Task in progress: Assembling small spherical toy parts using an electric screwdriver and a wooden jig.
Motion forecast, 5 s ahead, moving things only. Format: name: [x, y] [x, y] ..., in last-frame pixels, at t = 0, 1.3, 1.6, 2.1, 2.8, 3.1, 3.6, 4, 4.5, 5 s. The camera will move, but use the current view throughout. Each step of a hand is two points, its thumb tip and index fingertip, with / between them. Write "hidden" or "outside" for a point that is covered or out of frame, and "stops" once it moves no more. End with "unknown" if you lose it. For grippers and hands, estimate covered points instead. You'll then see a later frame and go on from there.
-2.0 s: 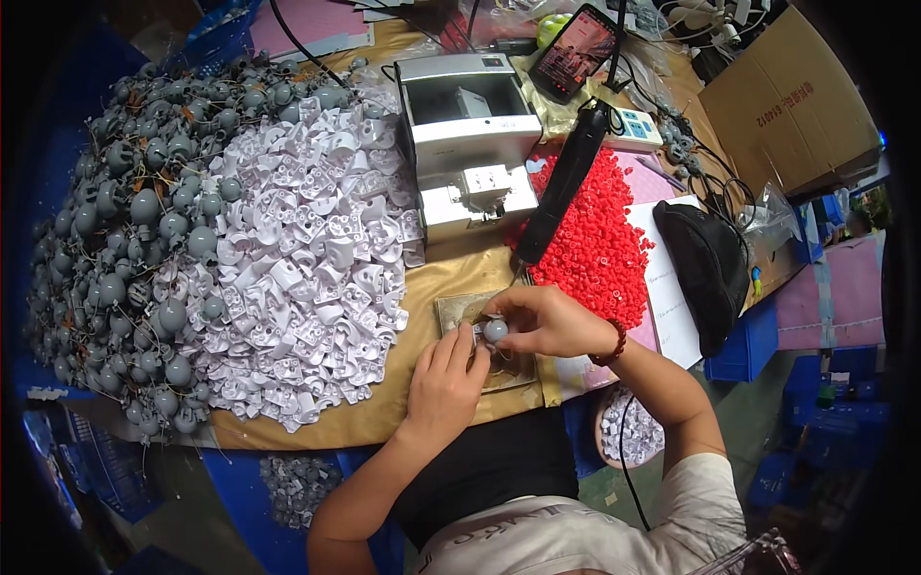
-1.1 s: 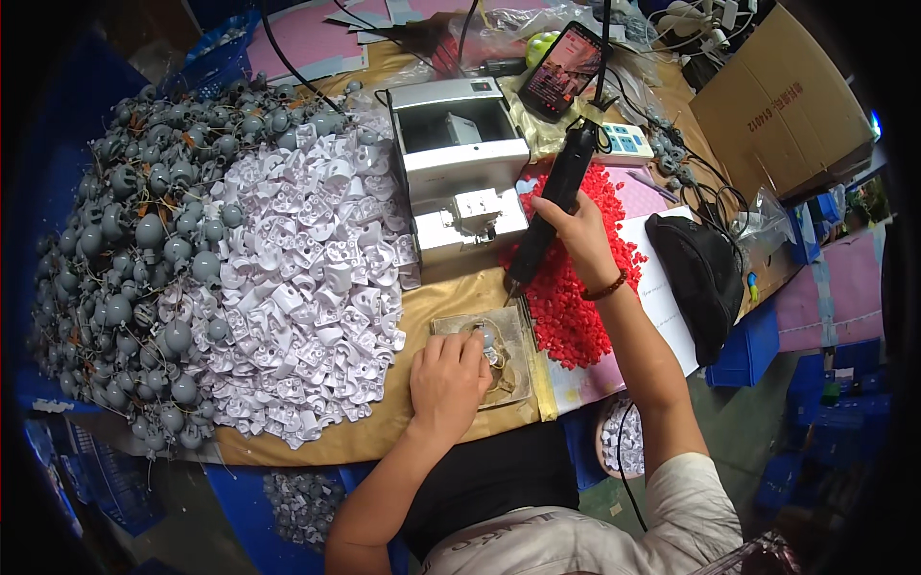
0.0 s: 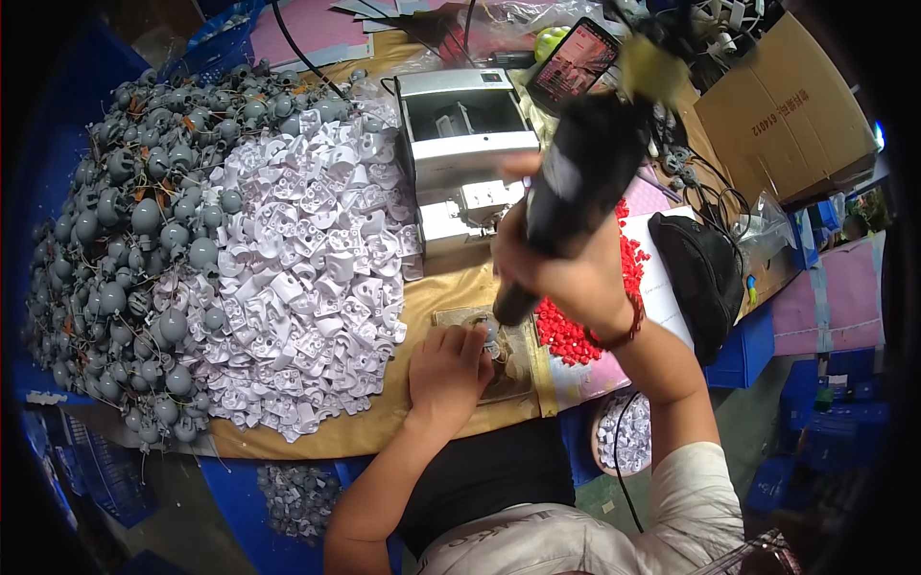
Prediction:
black electric screwdriver: [576, 187] [589, 345] [585, 296] [574, 195] [557, 187] stops
gray ball toy part with string: [491, 349] hidden hidden [489, 337] [487, 344] [389, 462] hidden hidden hidden hidden
left hand: [480, 355]/[482, 332] [477, 359]/[480, 331] [478, 357]/[479, 332] [481, 360]/[478, 332] [474, 368]/[474, 340] [375, 474]/[378, 457] [359, 317]/[353, 285] [348, 290]/[344, 254] [475, 363]/[479, 336] [458, 371]/[455, 325]
right hand: [489, 251]/[499, 190] [497, 368]/[504, 332] [497, 335]/[504, 305] [585, 181]/[576, 171] [513, 287]/[504, 289] [538, 309]/[534, 296] [554, 321]/[547, 313] [557, 313]/[551, 303] [510, 358]/[500, 344] [487, 366]/[483, 352]

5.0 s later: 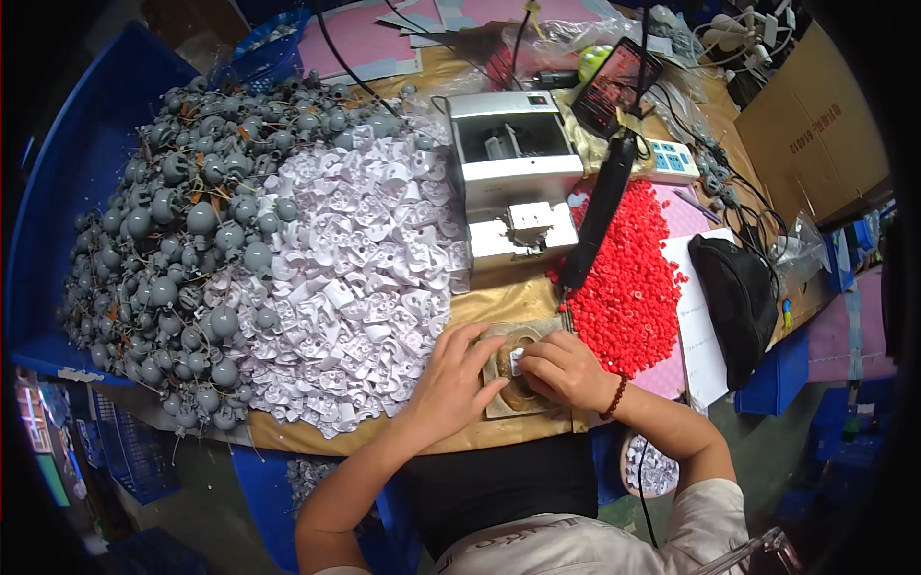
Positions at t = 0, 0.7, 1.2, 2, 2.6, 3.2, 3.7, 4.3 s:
gray ball toy part with string: hidden [328, 116] [252, 32] [456, 321] [484, 394] [504, 424] [539, 398] [577, 369]
gray ball toy part with string: hidden hidden [333, 146] [428, 201] stops
left hand: [499, 382]/[500, 338] [316, 124]/[322, 99] [266, 45]/[256, 24] [425, 319]/[455, 293] [522, 402]/[506, 309] [518, 427]/[511, 405] [514, 411]/[515, 374] [511, 391]/[525, 364]
right hand: [527, 379]/[525, 365] [553, 363]/[549, 342] [573, 322]/[573, 316] [446, 240]/[428, 237] [525, 367]/[506, 352] [542, 384]/[527, 366] [544, 400]/[534, 375] [585, 384]/[581, 366]

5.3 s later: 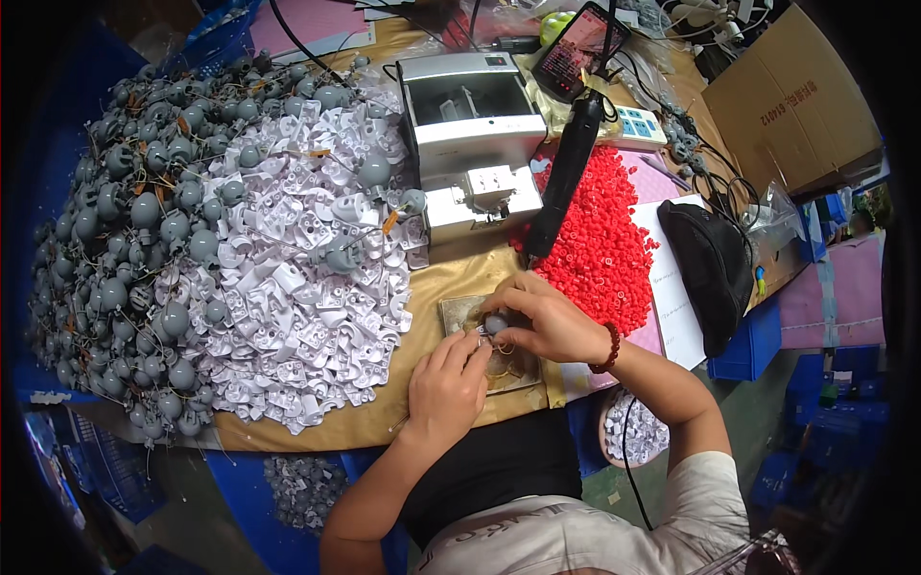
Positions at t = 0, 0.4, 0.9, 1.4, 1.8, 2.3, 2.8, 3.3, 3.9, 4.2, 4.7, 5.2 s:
black electric screwdriver: [564, 175] [564, 175] [657, 150] [514, 120] [589, 233] [576, 307] [570, 320] [604, 203] [558, 195] stops
gray ball toy part with string: [495, 325] [496, 336] [495, 336] [495, 338] hidden hidden hidden [489, 328] [497, 332] [491, 347] hidden hidden
left hand: [476, 372]/[483, 347] [486, 348]/[486, 318] [488, 349]/[486, 323] [488, 348]/[486, 320] [487, 347]/[484, 317] [485, 352]/[484, 327] [491, 349]/[483, 325] [485, 347]/[477, 316] [485, 355]/[488, 331] [475, 371]/[478, 348] [374, 424]/[373, 405] [435, 322]/[438, 305]
right hand: [499, 341]/[485, 308] [534, 259]/[548, 219] [593, 154]/[618, 117] [459, 91]/[485, 75] [503, 296]/[510, 191] [489, 346]/[500, 311] [492, 368]/[497, 334] [529, 248]/[538, 221] [519, 312]/[520, 290] [490, 315]/[488, 306] [604, 281]/[590, 270] [597, 276]/[597, 267]

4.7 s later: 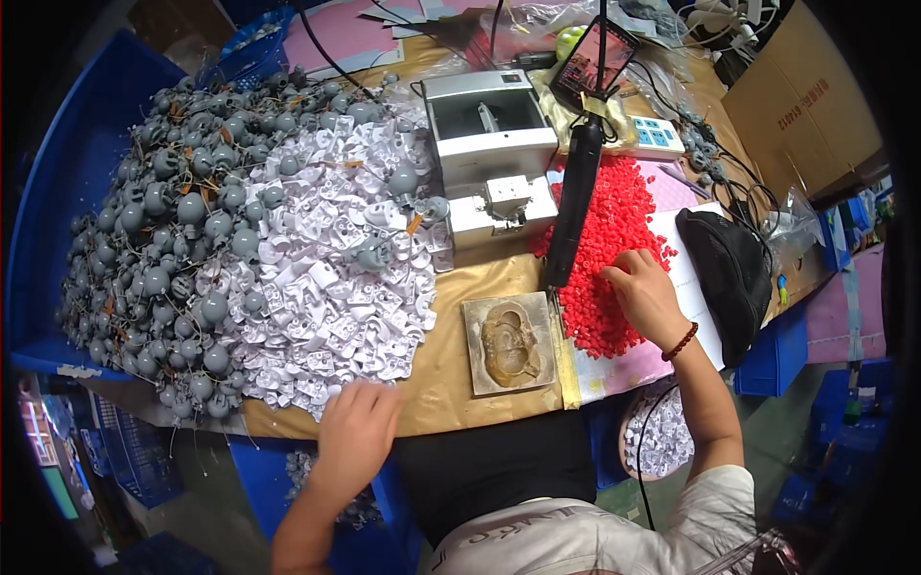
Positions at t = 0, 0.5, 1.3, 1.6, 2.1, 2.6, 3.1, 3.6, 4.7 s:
gray ball toy part with string: [371, 254] [371, 254] [385, 257] [388, 260] [431, 476] [502, 467] [471, 387] [481, 380] [506, 323]
small red plastic piece: hidden hidden [544, 304] [507, 336] [506, 337] [504, 338] [504, 338] hidden hidden
left hand: [394, 414]/[394, 396] [456, 321]/[459, 305] [425, 271]/[415, 243] [381, 235]/[380, 232] [470, 450]/[479, 454] [532, 430]/[543, 437] [493, 392]/[489, 369] [498, 387]/[495, 362] [494, 372]/[502, 347]
right hand: [619, 286]/[606, 275] [612, 281]/[612, 272] [545, 310]/[532, 301] [516, 340]/[515, 326] [504, 354]/[505, 342] [519, 373]/[519, 350] [527, 357]/[515, 343] [528, 366]/[516, 349] [518, 339]/[518, 318]

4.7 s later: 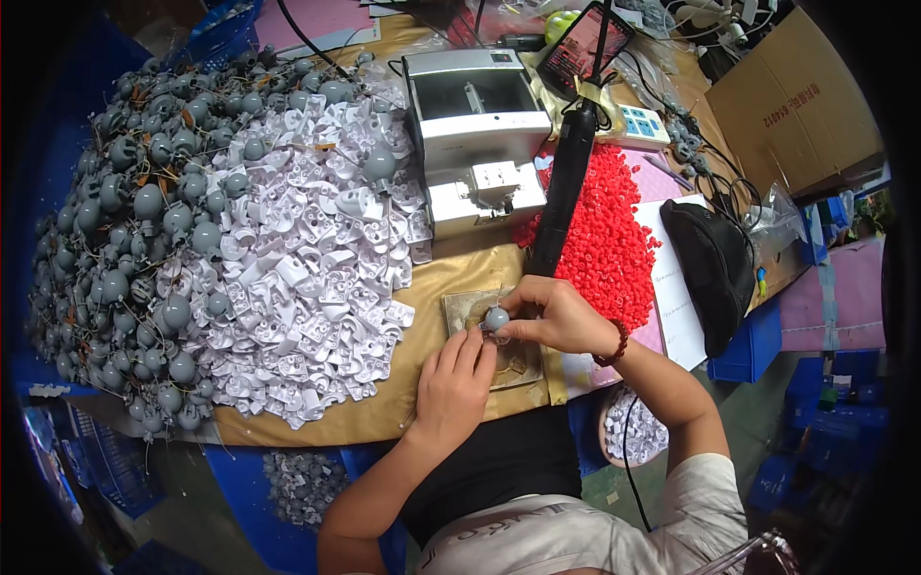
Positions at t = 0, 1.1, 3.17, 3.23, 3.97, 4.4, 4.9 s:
black electric screwdriver: [563, 187] [680, 126] [597, 313] [590, 301] [565, 184] stops
gray ball toy part with string: [495, 319] [499, 332] hidden hidden [502, 329] [471, 358] hidden
left hand: [479, 369]/[488, 343] [491, 344]/[488, 319] [492, 344]/[488, 316] [492, 345]/[487, 315] [490, 352]/[491, 327] [459, 388]/[456, 363] [355, 414]/[352, 391]
right hand: [505, 335]/[505, 313] [569, 141]/[607, 78] [498, 340]/[503, 303] [497, 331]/[502, 293] [531, 299]/[532, 260] [521, 297]/[511, 283] [567, 296]/[560, 293]

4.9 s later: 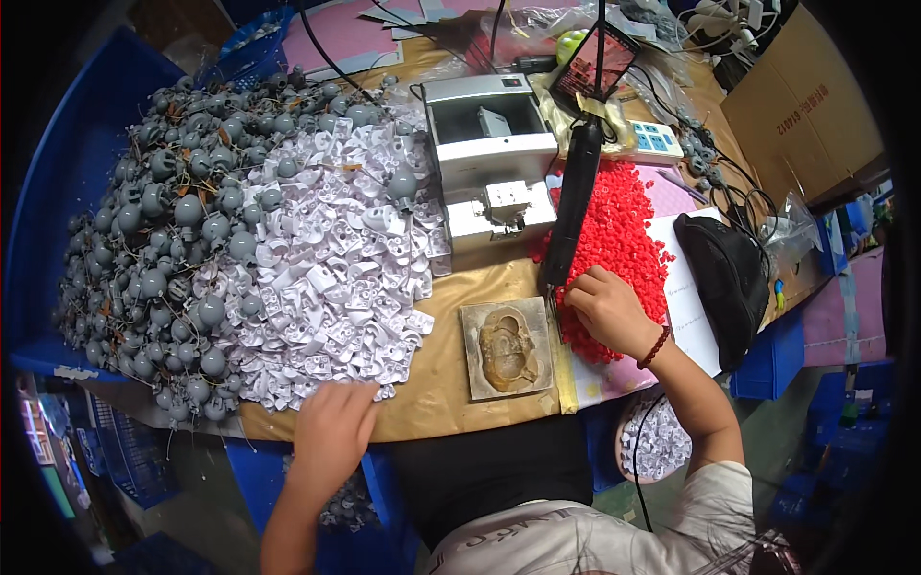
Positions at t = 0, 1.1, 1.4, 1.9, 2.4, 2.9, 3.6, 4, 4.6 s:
gray ball toy part with string: [401, 184] [401, 184] [401, 184] [363, 164] [474, 401] [484, 396] [534, 359] [558, 340] [558, 309]
left hand: [373, 412]/[371, 391] [508, 363]/[497, 344] [486, 329]/[472, 300] [367, 185]/[369, 143] [474, 439]/[475, 369] [497, 406]/[489, 381] [491, 388]/[492, 357] [492, 378]/[505, 343] [491, 375]/[503, 344]
right hand: [579, 309]/[573, 305] [534, 347]/[542, 336] [511, 360]/[511, 348] [520, 350]/[517, 324] [521, 364]/[493, 312] [522, 363]/[509, 348] [524, 376]/[512, 354] [577, 347]/[565, 328] [553, 329]/[548, 303]

